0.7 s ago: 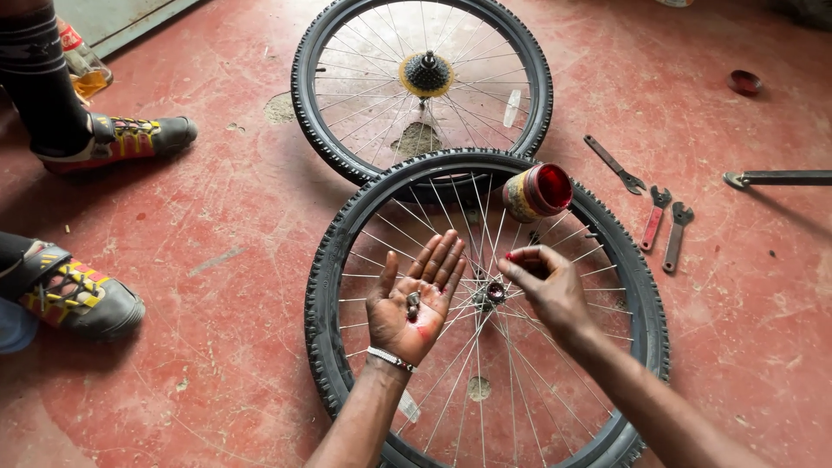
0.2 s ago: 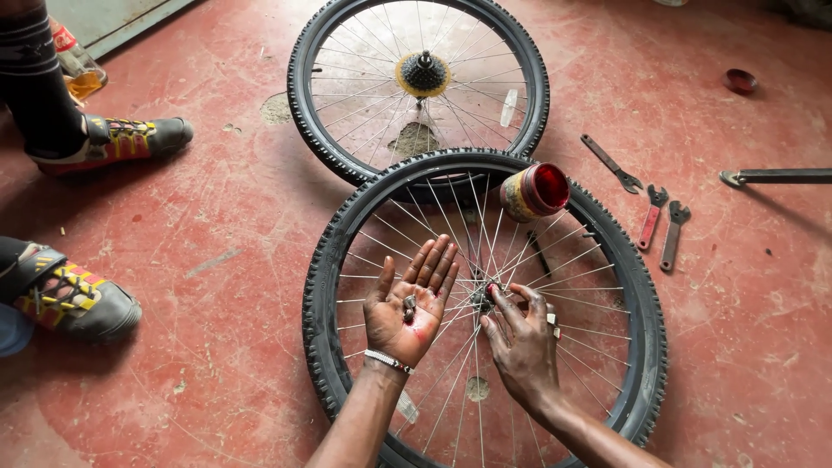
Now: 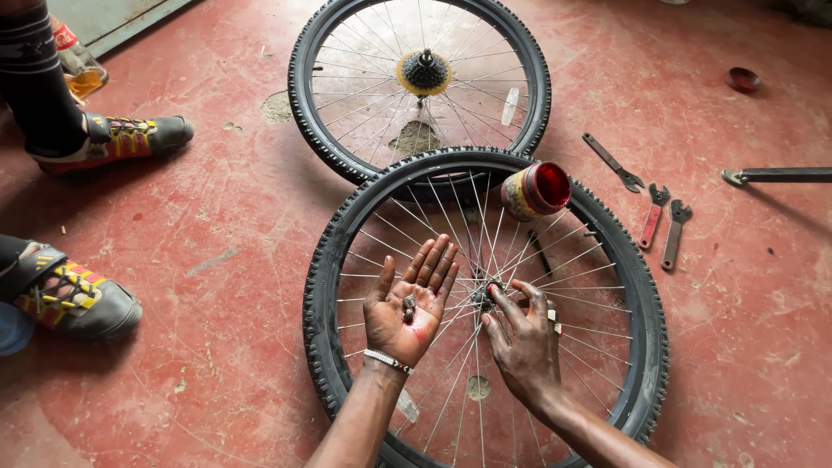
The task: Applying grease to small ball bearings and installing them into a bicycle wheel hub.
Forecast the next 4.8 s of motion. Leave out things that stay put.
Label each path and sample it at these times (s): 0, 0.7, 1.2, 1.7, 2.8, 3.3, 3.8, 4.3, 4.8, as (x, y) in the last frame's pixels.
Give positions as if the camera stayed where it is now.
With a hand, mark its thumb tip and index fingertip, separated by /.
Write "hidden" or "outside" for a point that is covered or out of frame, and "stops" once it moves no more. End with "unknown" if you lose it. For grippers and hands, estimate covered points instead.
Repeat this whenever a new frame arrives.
left hand: (387, 259)/(427, 240) (376, 256)/(450, 237) (370, 258)/(444, 240) (361, 258)/(439, 237) (368, 257)/(427, 237) stops
right hand: (486, 317)/(494, 289) (438, 305)/(427, 290) (442, 313)/(424, 294) (448, 289)/(451, 278) (462, 315)/(495, 285) (459, 312)/(486, 285) (480, 313)/(497, 282) (489, 315)/(499, 285) (491, 307)/(492, 282)

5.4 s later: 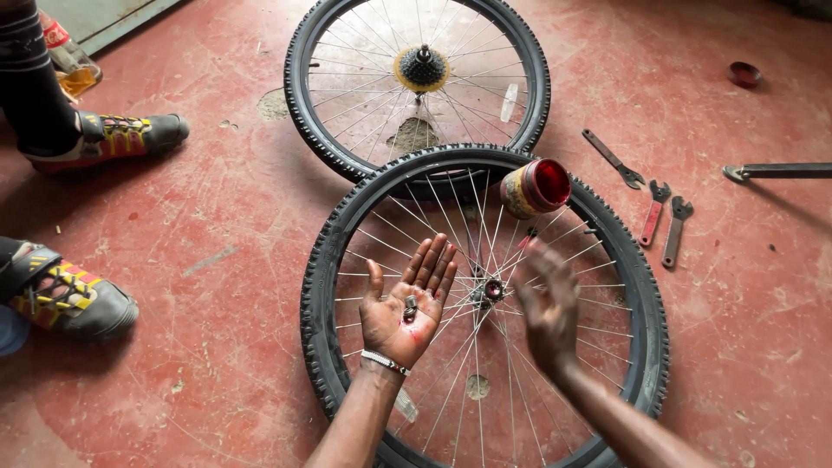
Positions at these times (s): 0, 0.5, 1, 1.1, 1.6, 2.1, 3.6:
open jar of red grease: (536, 189) (536, 189) (536, 189) (536, 189) (536, 189) (536, 189) (678, 215)
dark hub cone nut: (408, 315) (430, 296) (452, 267) (457, 266) (461, 277) hidden (421, 293)
small silver axle nut: (411, 303) (429, 284) (449, 253) (452, 253) hidden hidden (675, 358)
left hand: (363, 259)/(424, 240) (376, 237)/(445, 219) (391, 206)/(469, 188) (395, 203)/(470, 184) (400, 217)/(469, 201) (408, 254)/(446, 257) (394, 248)/(423, 263)
right hand: (510, 276)/(519, 247) (544, 204)/(548, 196) (535, 199)/(553, 203) (525, 218)/(521, 227) (460, 260)/(454, 226) (625, 213)/(624, 223) (657, 220)/(696, 206)

